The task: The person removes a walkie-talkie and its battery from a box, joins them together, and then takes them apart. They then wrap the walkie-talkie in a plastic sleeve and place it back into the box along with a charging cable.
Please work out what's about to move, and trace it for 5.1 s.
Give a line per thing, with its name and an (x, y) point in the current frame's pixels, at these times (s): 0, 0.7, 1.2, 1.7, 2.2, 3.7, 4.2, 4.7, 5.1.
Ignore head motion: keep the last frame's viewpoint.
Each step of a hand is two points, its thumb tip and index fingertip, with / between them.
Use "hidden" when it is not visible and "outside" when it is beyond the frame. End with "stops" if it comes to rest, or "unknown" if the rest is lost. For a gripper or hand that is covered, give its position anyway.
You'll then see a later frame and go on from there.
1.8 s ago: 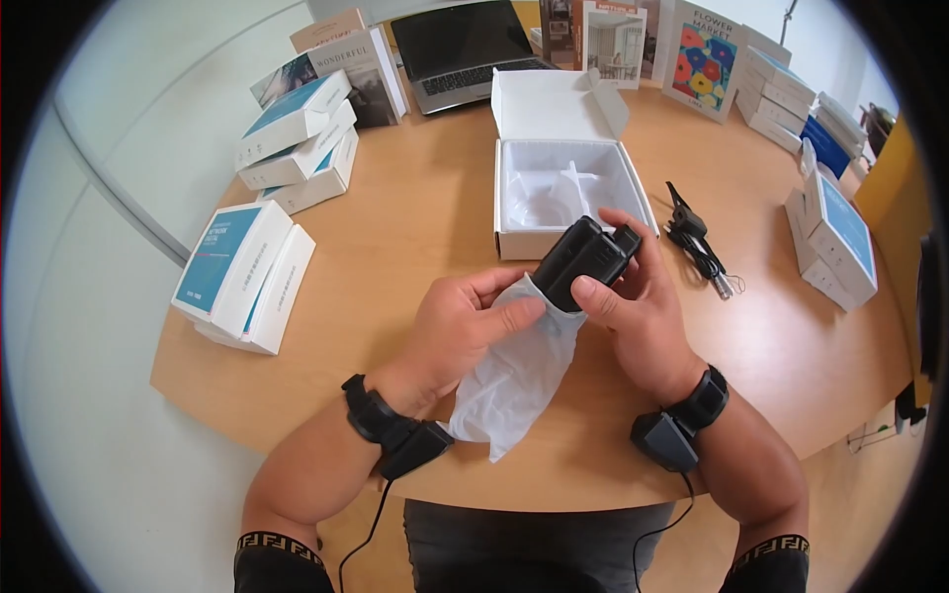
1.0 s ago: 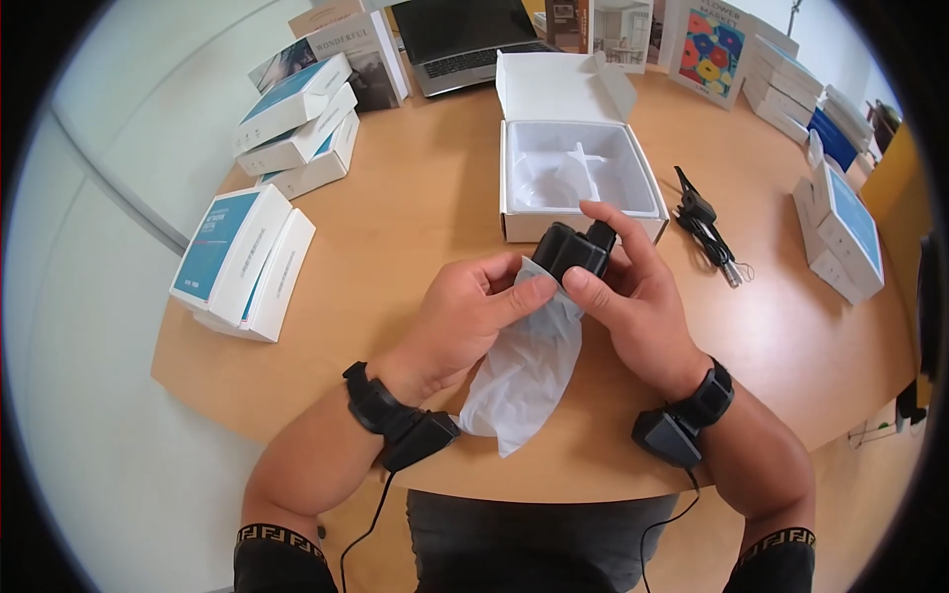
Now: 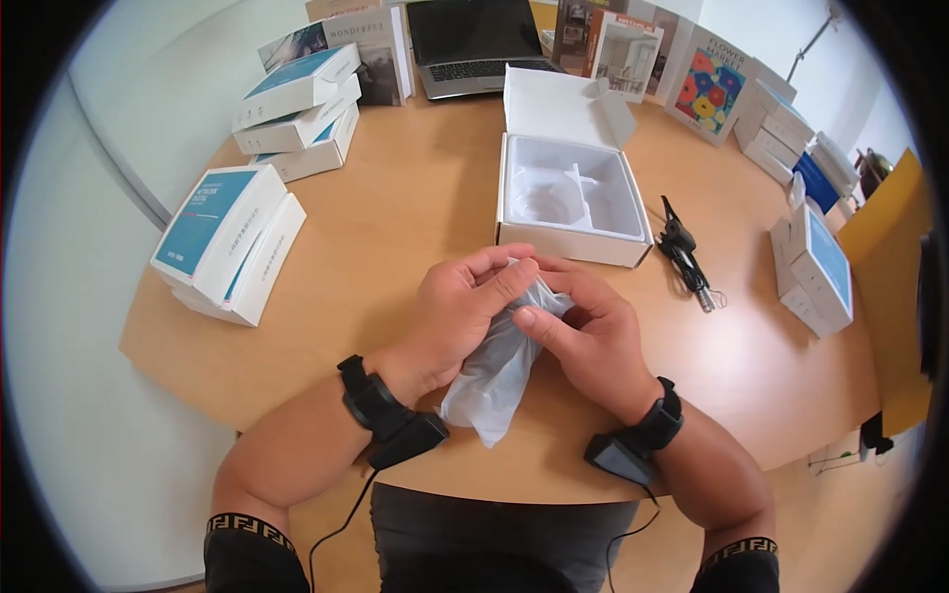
black walkie-talkie: (504, 348) (475, 376) (507, 335) (514, 334) (495, 345) (529, 322) (553, 339) (615, 163) (608, 199)
translucent plastic sleeve: (501, 359) (480, 361) (515, 324) (528, 315) (504, 333) (532, 317) (556, 333) (620, 157) (610, 194)
left hand: (527, 264)/(533, 258) (482, 229)/(515, 218) (519, 274)/(557, 259) (536, 354)/(555, 313) (532, 346)/(571, 316) (561, 347)/(569, 307) (574, 366)/(576, 316) (544, 290)/(545, 283) (540, 275)/(523, 223)
right hand: (519, 319)/(524, 273) (539, 291)/(543, 280) (553, 212)/(585, 216) (543, 201)/(557, 190) (552, 296)/(541, 246) (545, 314)/(561, 262) (552, 343)/(565, 296) (639, 134)/(650, 120) (615, 166)/(619, 160)

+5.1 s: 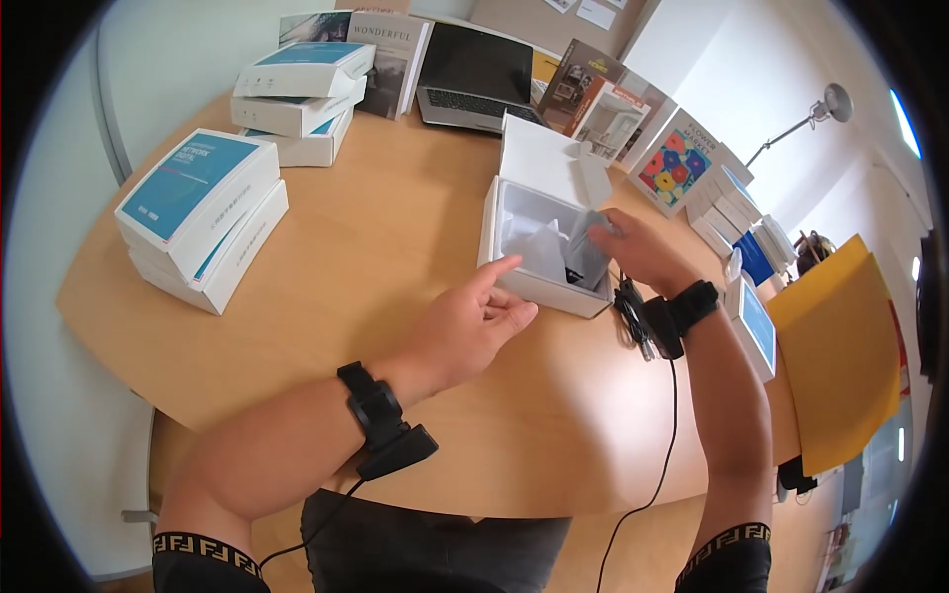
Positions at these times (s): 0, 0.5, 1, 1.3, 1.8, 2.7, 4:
black walkie-talkie: (586, 255) (579, 268) (578, 277) stops
translucent plastic sleeve: (587, 251) (579, 264) (580, 273) stops
white and teal cardboard box: (546, 248) (546, 248) (546, 248) (546, 248) (546, 248) (546, 248) (556, 279)
black charging cable: (630, 314) (630, 314) (628, 300) (635, 296) (593, 189) (531, 236) (531, 236)
left hand: (532, 312)/(515, 263) (528, 316)/(510, 270) (530, 318)/(509, 274) (529, 318)/(510, 274) (527, 319)/(508, 276) (530, 318)/(512, 275) (526, 313)/(513, 293)
right hand: (594, 227)/(595, 221) (581, 247)/(583, 243) (617, 317)/(626, 279) (629, 308)/(636, 282) (589, 202)/(593, 172) (604, 198)/(602, 185) (609, 271)/(608, 257)

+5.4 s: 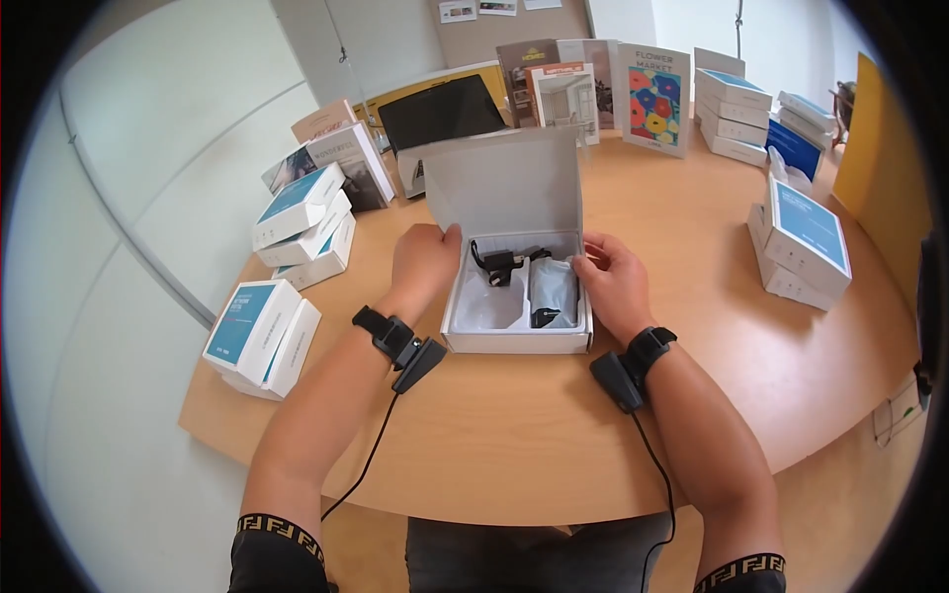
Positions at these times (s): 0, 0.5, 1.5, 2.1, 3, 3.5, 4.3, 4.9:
white and teal cardboard box: (519, 292) (521, 291) (500, 281) (476, 270) (477, 282) (480, 281) (484, 265) (511, 268)
left hand: (455, 227)/(443, 257) (472, 298)/(450, 258) (461, 324)/(443, 271) (404, 299)/(410, 284) (413, 290)/(422, 301) (424, 299)/(427, 298) (432, 317)/(427, 295) (468, 342)/(458, 336)
right hand: (577, 259)/(582, 237) (585, 263)/(584, 243) (575, 253)/(564, 233) (541, 276)/(543, 280) (538, 279)/(545, 283) (539, 289)/(548, 279) (539, 296)/(544, 271) (568, 264)/(572, 257)

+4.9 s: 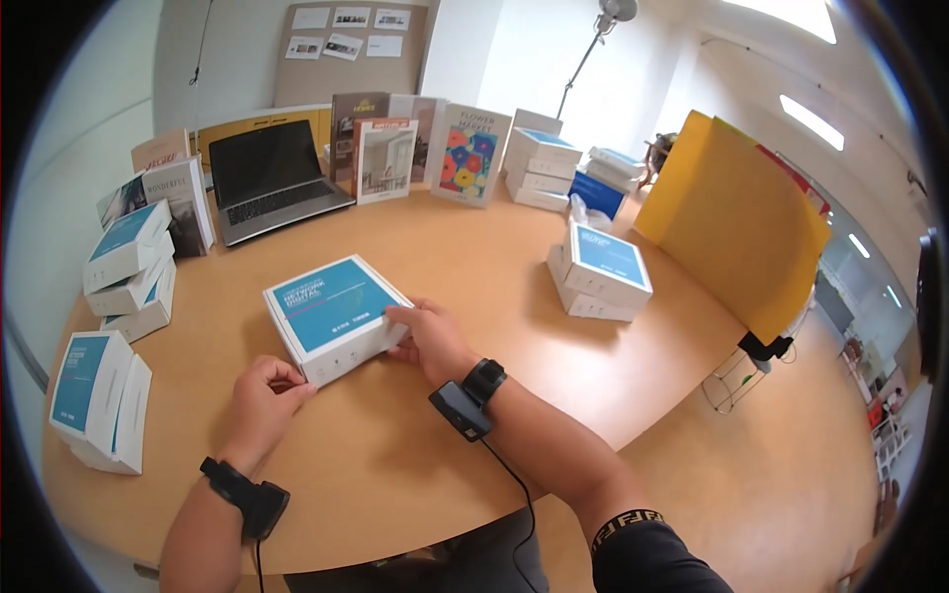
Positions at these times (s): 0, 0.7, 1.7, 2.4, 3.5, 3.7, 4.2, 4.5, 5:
white and teal cardboard box: (338, 316) (613, 250) (603, 248) stops
white and teal cardboard box: (89, 387) (89, 387) (89, 387) (89, 387) (155, 397) (203, 402) (306, 341) (308, 331) (296, 332)
left hand: (309, 390)/(299, 385) (311, 389)/(305, 386) (309, 384)/(305, 383) (274, 376)/(271, 391) (131, 411)/(94, 399) (174, 415)/(136, 396) (275, 373)/(260, 351) (266, 355)/(261, 332) (237, 349)/(242, 331)
right hand: (393, 308)/(393, 302) (656, 256)/(656, 257) (641, 301)/(633, 309) (346, 346)/(346, 352) (291, 444)/(277, 390) (295, 437)/(282, 382) (352, 348)/(353, 314) (358, 367)/(359, 296) (357, 373)/(355, 305)

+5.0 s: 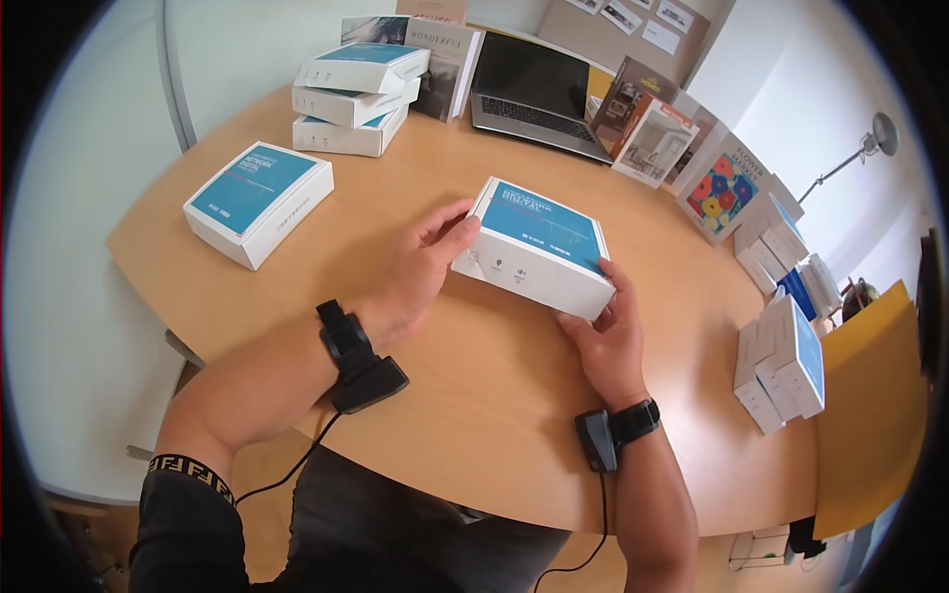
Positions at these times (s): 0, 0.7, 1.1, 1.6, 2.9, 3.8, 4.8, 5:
white and teal cardboard box: (534, 245) (528, 258) (538, 289) (551, 288) stops
black charging cable: hidden (492, 256) (492, 256) (492, 256) (491, 268) (585, 209) (577, 263) (580, 263)
left hand: (469, 220)/(477, 207) (454, 215)/(483, 213) (483, 266)/(488, 240) (487, 291)/(497, 266) (509, 328)/(507, 301) stops
right hand: (564, 320)/(603, 258) (623, 286)/(617, 273) (699, 216)/(707, 196) (614, 242)/(622, 224) (524, 294)/(520, 246) (592, 195)/(597, 166) (598, 260)/(580, 253) (595, 266)/(583, 260)

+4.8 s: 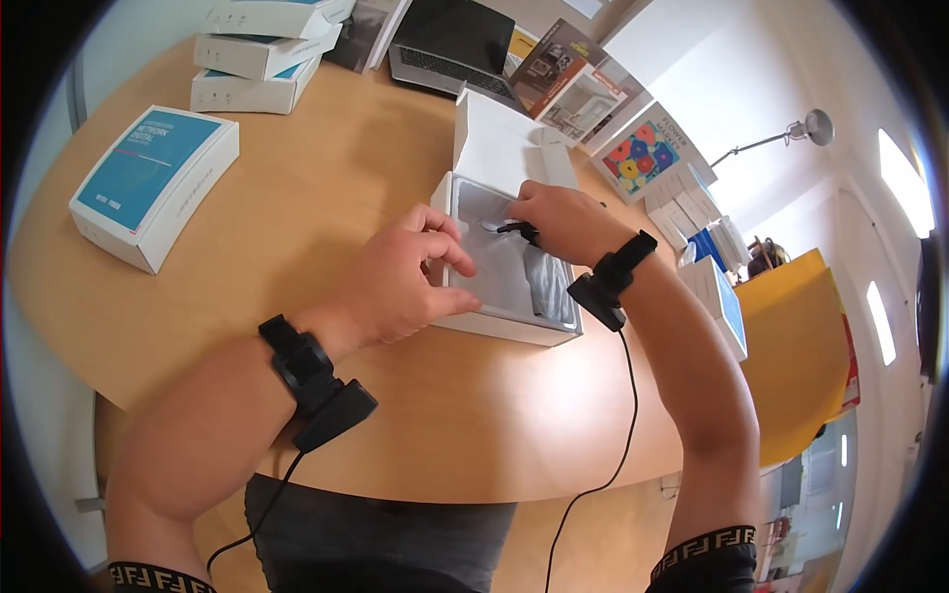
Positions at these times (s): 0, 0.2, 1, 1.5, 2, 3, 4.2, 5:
black charging cable: (523, 231) (527, 231) (600, 275) (645, 309) stops
black walkie-talkie: (546, 283) (546, 283) (546, 283) (546, 283) (564, 283) (595, 287) (652, 299) (658, 296)
translucent plastic sleeve: (546, 286) (546, 286) (546, 286) (546, 286) (563, 286) (584, 287) (542, 313) (548, 256)
left hand: (470, 307)/(462, 279) (468, 305)/(462, 279) (473, 304)/(464, 280) (474, 324)/(472, 286) (479, 330)/(469, 288) (498, 326)/(482, 303) (503, 329)/(494, 354) (511, 265)/(470, 282)
right hand: (541, 226)/(520, 218) (539, 233)/(524, 227) (591, 256)/(591, 261) (566, 262)/(568, 239) (547, 307)/(561, 252) (580, 291)/(617, 244) (652, 289)/(614, 261) (597, 299)/(627, 255)

